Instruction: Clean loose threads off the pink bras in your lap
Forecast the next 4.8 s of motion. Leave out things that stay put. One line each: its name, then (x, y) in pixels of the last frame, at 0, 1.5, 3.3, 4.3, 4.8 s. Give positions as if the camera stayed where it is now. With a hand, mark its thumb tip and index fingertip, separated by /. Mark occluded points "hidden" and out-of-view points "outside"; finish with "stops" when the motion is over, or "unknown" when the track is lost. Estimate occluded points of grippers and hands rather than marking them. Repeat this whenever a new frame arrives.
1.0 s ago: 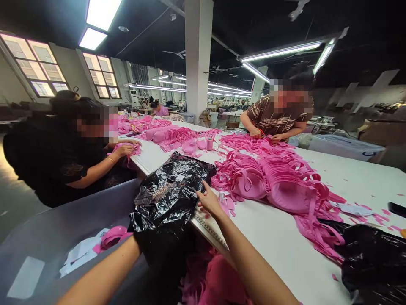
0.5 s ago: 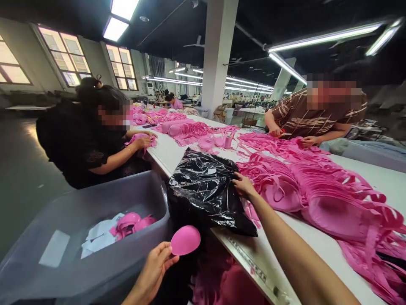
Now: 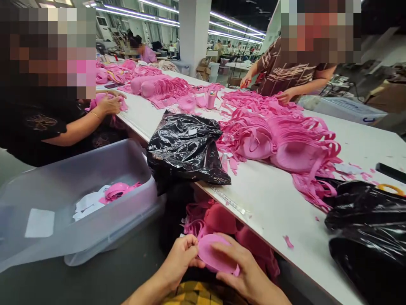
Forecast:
pink oval bra pad: (216, 253) (237, 290) hidden hidden hidden
pink bra: (219, 233) (219, 233) (237, 267) (237, 262) (235, 262)
left hand: (204, 246)/(199, 250) (242, 295)/(239, 293) (266, 285)/(273, 289) (249, 284)/(258, 289) (255, 275)/(252, 275)
right hand: (218, 276)/(211, 245) (243, 290)/(235, 285) (296, 300)/(281, 289) (274, 294)/(264, 295) (274, 299)/(262, 294)

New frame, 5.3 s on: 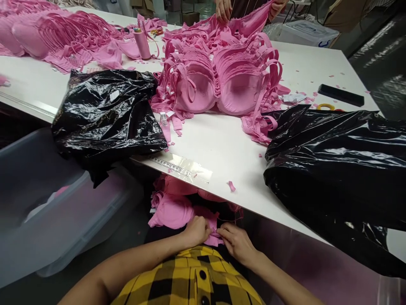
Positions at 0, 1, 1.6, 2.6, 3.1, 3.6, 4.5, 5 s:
pink oval bra pad: (214, 231) (232, 229) (222, 232) (214, 238) (224, 235) (225, 229) (224, 228) hidden
left hand: (210, 229)/(209, 235) (233, 239)/(230, 227) (221, 233)/(217, 227) (219, 234)/(212, 236) (220, 229)/(220, 238) (215, 226)/(218, 229) (217, 225)/(220, 229) (215, 224)/(217, 226)
right hand: (223, 234)/(214, 233) (234, 235)/(229, 232) (221, 234)/(217, 226) (221, 242)/(213, 236) (228, 240)/(222, 237) (234, 237)/(226, 231) (232, 236)/(223, 232) (222, 229)/(219, 230)

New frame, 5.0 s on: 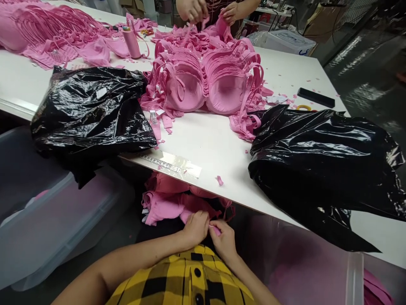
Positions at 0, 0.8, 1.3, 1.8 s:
left hand: (207, 221)/(209, 223) (198, 220)/(195, 221) (206, 230)/(202, 230) (199, 237)/(191, 246)

